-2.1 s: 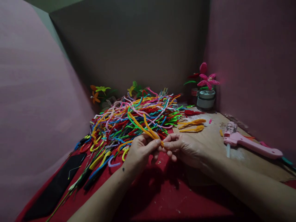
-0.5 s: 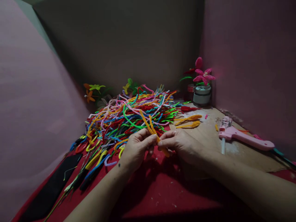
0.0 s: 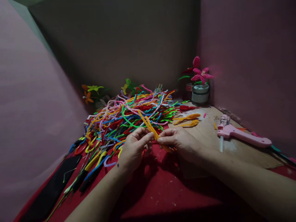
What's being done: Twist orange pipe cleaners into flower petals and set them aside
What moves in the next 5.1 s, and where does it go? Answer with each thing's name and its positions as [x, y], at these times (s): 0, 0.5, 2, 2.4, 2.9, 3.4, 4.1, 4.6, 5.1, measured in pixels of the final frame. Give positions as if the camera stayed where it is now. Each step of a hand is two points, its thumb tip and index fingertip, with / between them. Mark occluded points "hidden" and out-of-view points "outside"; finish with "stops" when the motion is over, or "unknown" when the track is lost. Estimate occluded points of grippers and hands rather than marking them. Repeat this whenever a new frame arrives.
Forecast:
orange pipe cleaner petal: [156, 136] [157, 136] [152, 150] [156, 145] [156, 138] [153, 140] [154, 139] [156, 145] [156, 143]
left hand: [154, 133]/[152, 136] [155, 140]/[157, 136] [154, 148]/[158, 148] [158, 145]/[154, 150] [154, 141]/[155, 140] [151, 140]/[152, 143] [152, 137]/[152, 142] [157, 139]/[154, 144] [153, 138]/[152, 141]
right hand: [156, 142]/[160, 145] [160, 143]/[163, 146] [159, 147]/[158, 152] [162, 149]/[159, 154] [160, 142]/[158, 148] [163, 135]/[157, 134] [158, 142]/[156, 148] [158, 145]/[158, 152] [154, 144]/[154, 153]

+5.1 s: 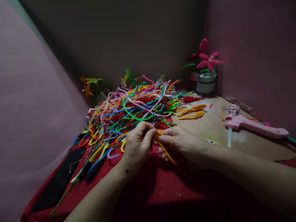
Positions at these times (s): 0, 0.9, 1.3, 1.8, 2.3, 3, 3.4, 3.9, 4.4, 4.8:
orange pipe cleaner petal: [160, 134] [159, 132] [159, 132] [161, 134] [160, 132] [161, 124] [165, 125] [164, 130] [163, 132] [163, 134]
left hand: [156, 130]/[155, 133] [156, 128]/[156, 130] [158, 128]/[158, 133] [160, 130]/[161, 134] [159, 129]/[158, 136] [156, 130]/[160, 123] [161, 137]/[168, 134] [164, 142]/[168, 141] [160, 139]/[161, 142] [162, 142]/[161, 147]
right hand: [157, 136]/[157, 145] [157, 136]/[160, 147] [156, 136]/[157, 148] [158, 142]/[158, 148] [158, 139]/[163, 150] [163, 129]/[162, 131] [165, 126]/[167, 126] [167, 135]/[165, 135] [167, 139]/[167, 136] [167, 137]/[167, 139]

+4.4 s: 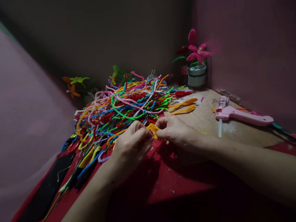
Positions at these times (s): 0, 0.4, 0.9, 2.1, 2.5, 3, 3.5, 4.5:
left hand: [150, 138]/[152, 140] [152, 140]/[152, 145] [152, 141]/[152, 146] [159, 148]/[159, 150] [159, 146]/[160, 148] [156, 144]/[160, 140] [152, 139]/[155, 135] [154, 141]/[157, 141]
right hand: [159, 136]/[158, 134] [158, 135]/[159, 136] [160, 136]/[159, 137] [155, 135]/[155, 139] [157, 133]/[159, 137] [156, 131]/[156, 136] [156, 131]/[158, 134] [156, 134]/[158, 135]

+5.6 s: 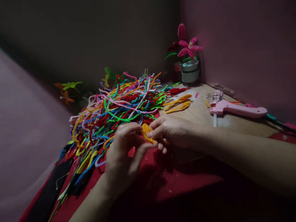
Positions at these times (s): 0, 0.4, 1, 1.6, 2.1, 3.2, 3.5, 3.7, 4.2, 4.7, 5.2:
orange pipe cleaner petal: [147, 133] [148, 127] [153, 117] [152, 116] [153, 114] [142, 123] [139, 123] [140, 123] [141, 126] [140, 131] [139, 133]
left hand: [147, 143]/[145, 131] [147, 139]/[150, 140] [148, 135]/[148, 142] [150, 135]/[150, 146] [148, 134]/[151, 144] [141, 129]/[144, 132] [139, 130]/[140, 129] [142, 132]/[141, 132] [144, 135]/[143, 134] [144, 138]/[143, 136] [144, 135]/[141, 137]
right hand: [150, 138]/[151, 138] [151, 131]/[151, 131] [153, 117]/[153, 116] [150, 113]/[153, 115] [154, 108]/[158, 110] [144, 127]/[144, 133] [146, 128]/[147, 133] [143, 123]/[146, 126] [146, 128]/[146, 132] [146, 136]/[147, 144] [146, 139]/[147, 145]

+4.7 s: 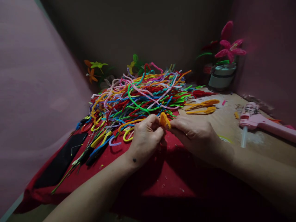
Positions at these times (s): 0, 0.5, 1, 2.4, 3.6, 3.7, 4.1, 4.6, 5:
orange pipe cleaner petal: [165, 121] [163, 124] [164, 122] [176, 126] [172, 126] [172, 125] [173, 124] [169, 118] [168, 126]
left hand: [166, 130]/[165, 128] [169, 126]/[164, 128] [170, 125]/[163, 126] [168, 134]/[168, 140] [174, 133]/[174, 139] [173, 133]/[172, 139] [175, 132]/[170, 141] [172, 126]/[171, 131] [169, 122]/[169, 126]
right hand: [172, 128]/[171, 136] [171, 131]/[169, 138] [172, 128]/[171, 136] [177, 107]/[178, 121] [172, 117]/[172, 125] [172, 121]/[172, 127] [173, 118]/[173, 126] [167, 120]/[168, 128] [163, 130]/[170, 138]

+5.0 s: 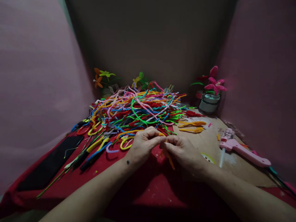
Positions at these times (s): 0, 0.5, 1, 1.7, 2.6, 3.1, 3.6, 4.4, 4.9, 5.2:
orange pipe cleaner petal: [164, 141] [162, 141] [161, 136] [162, 133] [165, 136] [167, 136] [164, 134] [164, 140] [163, 141] [165, 142]
left hand: [165, 138]/[165, 141] [162, 134]/[160, 141] [164, 137]/[163, 140] [166, 140]/[166, 138] [160, 141]/[164, 141] [163, 140]/[169, 137] [162, 135]/[163, 134] [164, 137]/[165, 141] [166, 140]/[164, 143] [164, 133]/[162, 134]
right hand: [160, 144]/[165, 151] [159, 146]/[165, 153] [161, 140]/[162, 146] [165, 137]/[163, 141] [167, 137]/[165, 142] [167, 140]/[165, 143] [162, 140]/[160, 142] [160, 144]/[165, 152] [161, 146]/[164, 152] [162, 146]/[167, 151]

